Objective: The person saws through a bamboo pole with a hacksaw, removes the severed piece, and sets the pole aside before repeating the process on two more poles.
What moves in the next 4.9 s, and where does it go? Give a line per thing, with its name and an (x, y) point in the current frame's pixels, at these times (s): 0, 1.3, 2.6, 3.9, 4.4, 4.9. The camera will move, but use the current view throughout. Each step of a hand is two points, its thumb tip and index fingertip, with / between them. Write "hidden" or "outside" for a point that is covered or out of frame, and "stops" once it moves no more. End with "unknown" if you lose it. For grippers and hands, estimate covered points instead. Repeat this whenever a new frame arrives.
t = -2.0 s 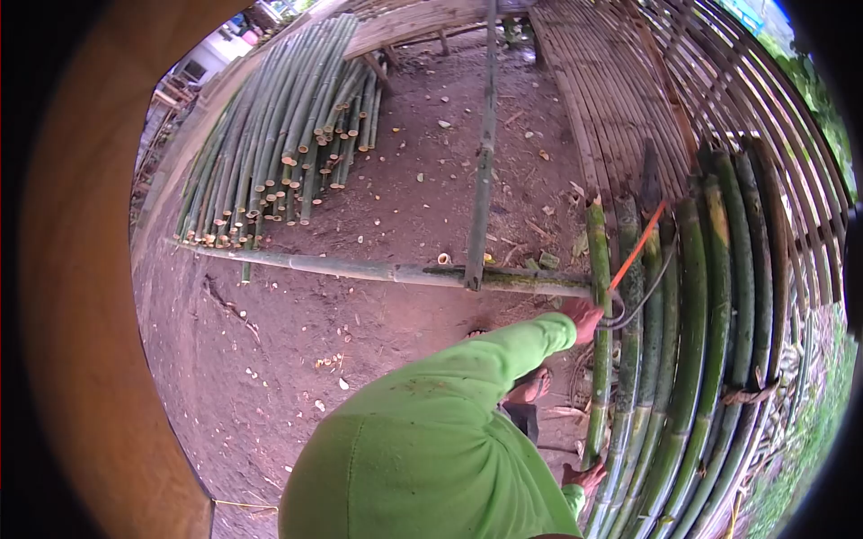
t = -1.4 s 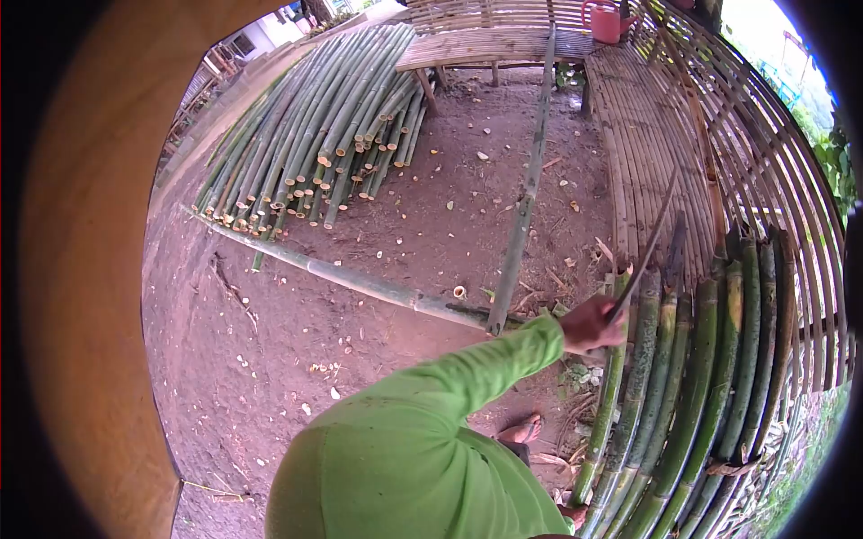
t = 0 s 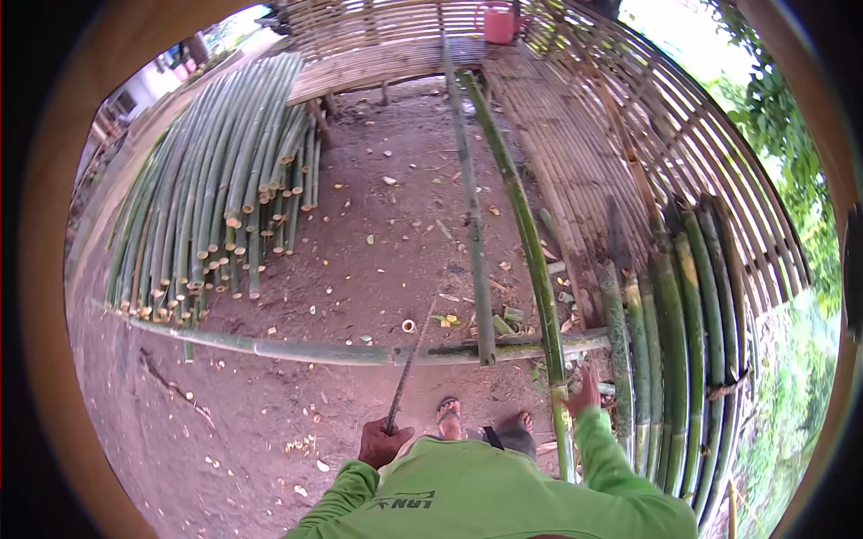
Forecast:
hacksaw with orange blade: (409, 367) (449, 334) (538, 258) (486, 238) (484, 241) (490, 226)
mottled dark green bamboo pole: (534, 256) (545, 219) (526, 252) (499, 260) (488, 256) (497, 264)
left hand: (411, 431)/(393, 441) (445, 407)/(430, 419) (513, 311)/(499, 315) (456, 288)/(447, 286) (456, 294)/(448, 292) (465, 273)/(456, 274)
right hand: (556, 399)/(585, 365) (565, 436)/(601, 408) (562, 478)/(571, 472) (504, 467)/(519, 463) (496, 468)/(511, 464) (501, 465)/(521, 461)

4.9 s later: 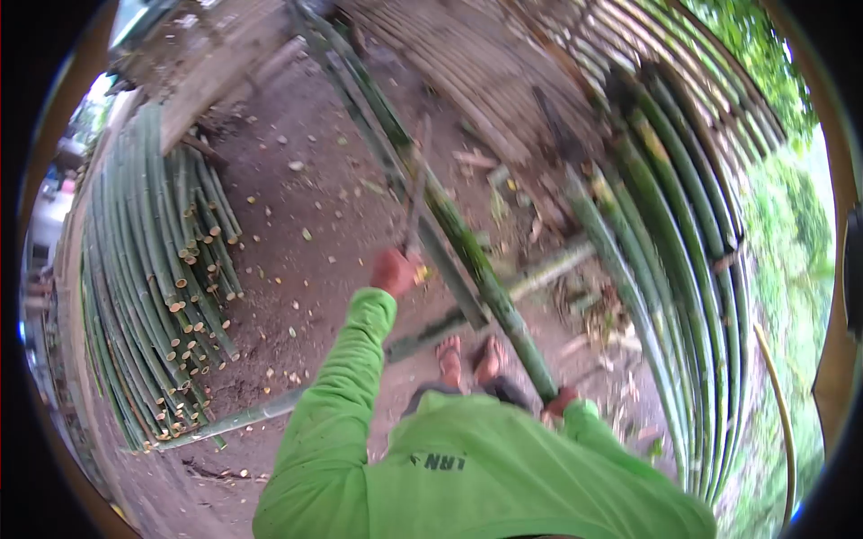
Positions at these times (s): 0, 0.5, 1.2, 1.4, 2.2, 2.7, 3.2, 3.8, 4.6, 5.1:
hacksaw with orange blade: (417, 189) (470, 293) (485, 335) (493, 327) (507, 348) (515, 366) (512, 364) (516, 386) (514, 403) (514, 404)
mottled dark green bamboo pole: (442, 213) (425, 197) (445, 231) (446, 228) (427, 207) (414, 172) (460, 247) (463, 249) (461, 252) (461, 257)
left hand: (414, 253)/(405, 259) (431, 367)/(411, 368) (435, 381)/(422, 383) (439, 372)/(427, 375) (452, 389)/(447, 392) (458, 399)/(472, 381) (464, 418)/(458, 421) (469, 440)/(462, 443) (472, 456)/(468, 456) (472, 455)/(468, 456)
right hand: (540, 414)/(556, 398) (532, 411)/(546, 399) (537, 407)/(543, 397) (537, 407)/(542, 396) (538, 424)/(550, 411) (538, 419)/(546, 405) (529, 394)/(541, 372) (529, 356)/(528, 359) (525, 377)/(534, 361) (528, 377)/(532, 366)

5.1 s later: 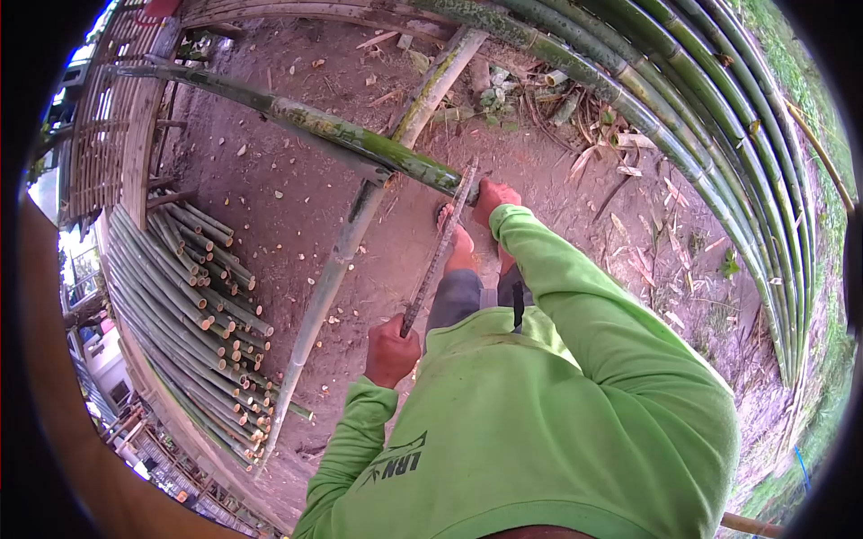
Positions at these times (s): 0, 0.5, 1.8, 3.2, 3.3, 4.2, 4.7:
hacksaw with orange blade: (442, 245) (439, 254) (444, 245) (456, 230) (471, 182) (472, 174) (476, 169)
left hand: (410, 327)/(405, 330) (403, 340)/(401, 339) (412, 328)/(409, 325) (424, 312)/(427, 295) (445, 241)/(443, 230) (451, 232)/(448, 232) (453, 224)/(451, 214)

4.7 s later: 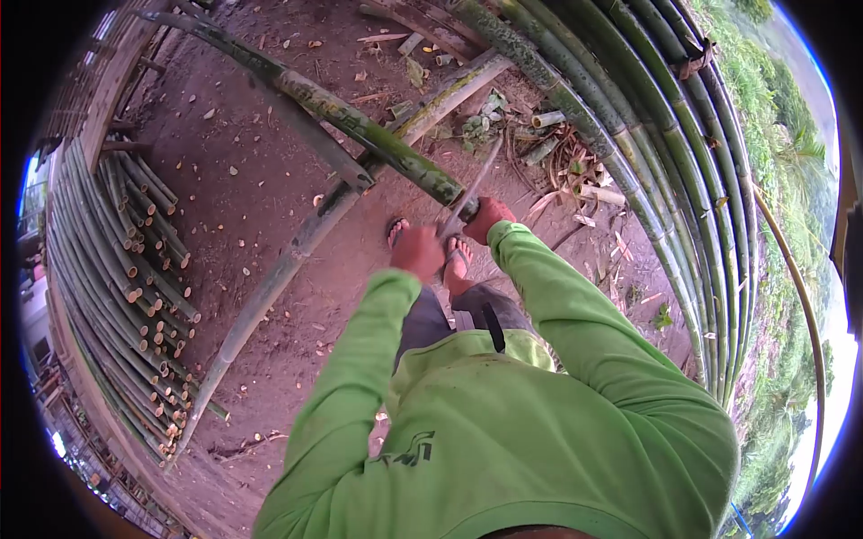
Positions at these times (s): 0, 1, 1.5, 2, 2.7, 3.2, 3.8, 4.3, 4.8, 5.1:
hacksaw with orange blade: (471, 190) (296, 287) (255, 265) (286, 258) (300, 225) (297, 227) (315, 227) stops
mottled dark green bamboo pole: (330, 108) (292, 68) (246, 122) (203, 176) stops
glossy yellow-green bamboo pole: hidden (397, 69) (446, 130) (447, 127) (357, 88) (285, 6) (289, 68) (297, 79) (291, 75) (315, 71)
left hand: (435, 240)/(434, 229) (305, 385)/(297, 404) (296, 375)/(289, 395) (309, 353)/(305, 366) (313, 321)/(306, 332) (315, 312)/(312, 320) (323, 307)/(319, 309) (330, 307)/(327, 305) (336, 303)/(333, 302) (335, 299)/(331, 298)
right hand: (470, 227)/(476, 210) (381, 59)/(405, 33) (364, 260)/(376, 227) (533, 249)/(547, 223) (532, 280)/(548, 245) (439, 146)/(457, 120) (480, 265)/(483, 243) (491, 264)/(498, 240) (432, 216)/(445, 188) (445, 215)/(457, 171)

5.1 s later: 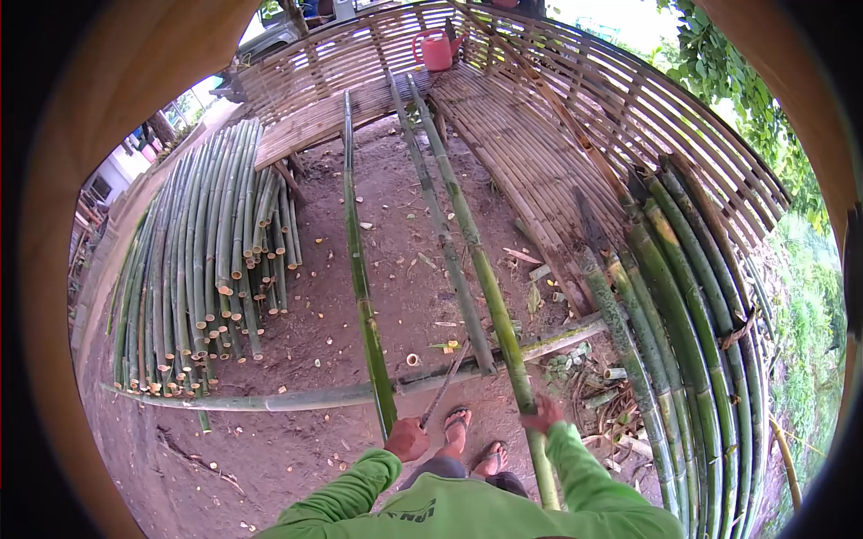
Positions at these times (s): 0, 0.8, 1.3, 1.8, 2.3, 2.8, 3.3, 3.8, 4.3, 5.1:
hacksaw with orange blade: (446, 381) (457, 374) (461, 372) (459, 374) (433, 384) (510, 364) (510, 366) (513, 382) (528, 388) (562, 374)
glossy yellow-green bamboo pole: (485, 276) (516, 261) (492, 266) (487, 265) (498, 285) (495, 276) (497, 279) (503, 285) (506, 295) (507, 295)
left hand: (427, 432)/(421, 430) (432, 420)/(429, 416) (435, 413)/(431, 409) (434, 415)/(432, 409) (369, 438)/(349, 433) (445, 396)/(434, 395) (446, 390)/(437, 389) (450, 402)/(444, 402) (469, 410)/(466, 409) (518, 398)/(512, 396)
right hand: (520, 418)/(541, 393) (574, 442)/(592, 431) (548, 457)/(558, 449) (556, 433)/(564, 426) (535, 402)/(550, 402) (534, 365)/(537, 382) (536, 361)/(539, 382) (538, 385)/(545, 397) (541, 407)/(544, 403) (541, 409)/(542, 403)

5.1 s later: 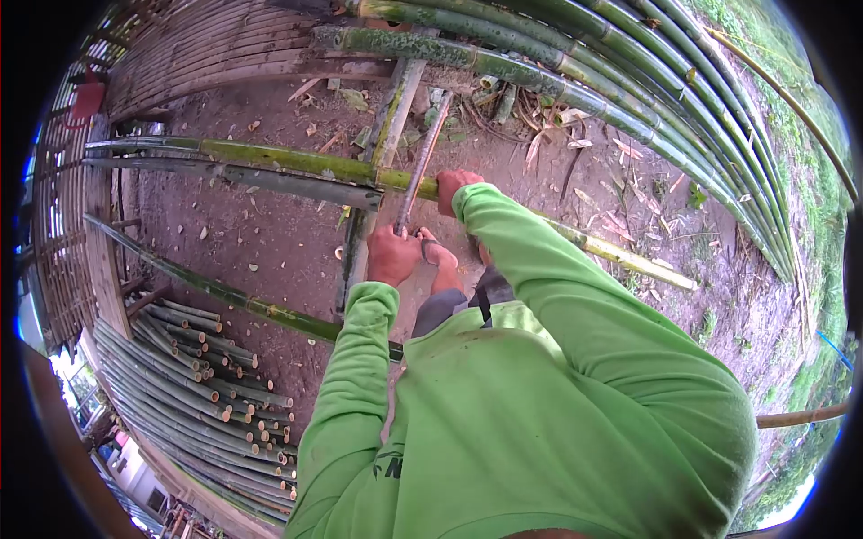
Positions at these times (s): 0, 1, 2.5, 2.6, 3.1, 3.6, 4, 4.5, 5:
hacksaw with orange blade: (423, 162) (418, 182) (424, 173) (419, 177) (396, 247) (429, 155) (412, 217) (432, 160) (424, 186)
left hand: (411, 235)/(406, 238) (402, 268)/(399, 271) (407, 238)/(404, 240) (400, 253)/(398, 256) (375, 337)/(371, 337) (419, 216)/(413, 217) (399, 299)/(392, 301) (420, 220)/(416, 219) (417, 239)/(412, 237)
right hand: (452, 199)/(447, 192) (453, 201)/(450, 192) (451, 204)/(448, 194) (449, 206)/(446, 195) (452, 200)/(449, 192) (451, 203)/(450, 194) (452, 201)/(450, 193) (450, 208)/(447, 198) (452, 234)/(448, 221)

